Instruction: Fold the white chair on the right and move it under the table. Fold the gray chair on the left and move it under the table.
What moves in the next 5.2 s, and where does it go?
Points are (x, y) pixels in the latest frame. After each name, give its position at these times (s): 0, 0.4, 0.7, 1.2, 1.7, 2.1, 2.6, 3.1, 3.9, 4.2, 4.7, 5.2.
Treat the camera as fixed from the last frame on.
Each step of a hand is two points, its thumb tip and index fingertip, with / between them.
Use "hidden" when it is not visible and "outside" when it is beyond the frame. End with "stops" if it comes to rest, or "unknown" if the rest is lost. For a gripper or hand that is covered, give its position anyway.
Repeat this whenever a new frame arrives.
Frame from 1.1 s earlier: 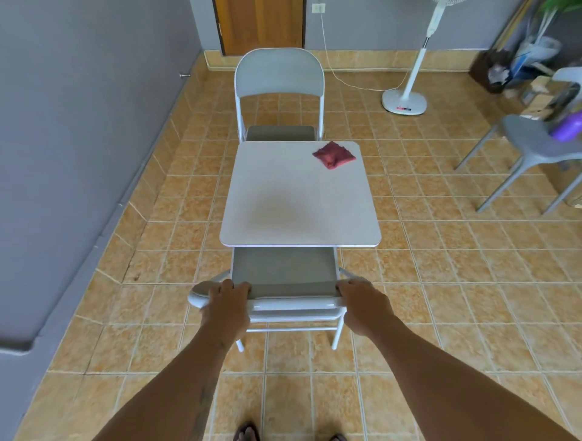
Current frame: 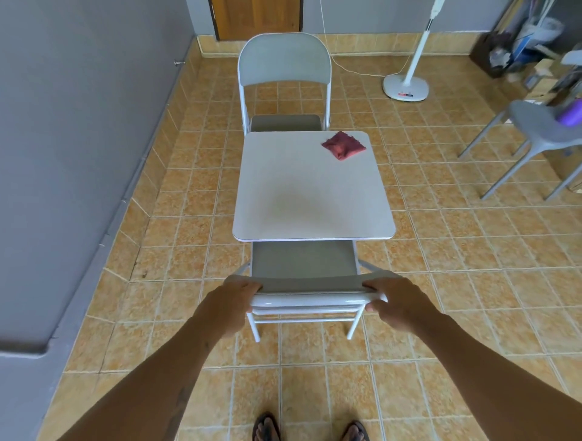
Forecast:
gray metal folding chair: (305, 286) (306, 287) (306, 285) (312, 271) stops
left hand: (243, 304)/(260, 280) (244, 305)/(261, 286) (261, 287)/(269, 275) (420, 197)/(426, 194) outside (535, 42)/(541, 43) (442, 8)/(450, 6) (353, 2)/(349, 4) (308, 28)/(295, 45) (318, 32)/(308, 40) (316, 39)/(311, 42) (319, 44)/(314, 45)
right hand: (367, 304)/(362, 285) (366, 306)/(361, 285) (364, 302)/(368, 275) (534, 226)/(529, 204) outside outside outside outside (289, 16)/(280, 26) (284, 26)/(281, 34) (276, 31)/(274, 38) (273, 34)/(277, 39)

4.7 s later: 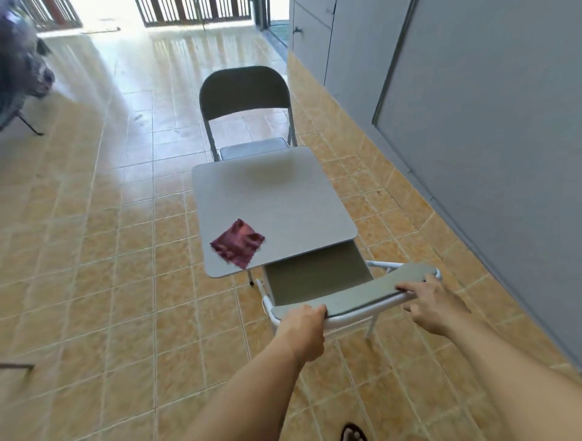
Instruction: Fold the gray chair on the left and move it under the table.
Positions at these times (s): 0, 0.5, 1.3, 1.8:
white-framed metal folding chair: (332, 286) (326, 288) (321, 281) (324, 282)
left hand: (317, 332)/(324, 318) (305, 323)/(315, 314) (294, 307)/(303, 301) (308, 304)/(312, 302)
right hand: (405, 301)/(395, 283) (402, 287)/(387, 284) (393, 278)/(384, 272) (398, 277)/(385, 268)

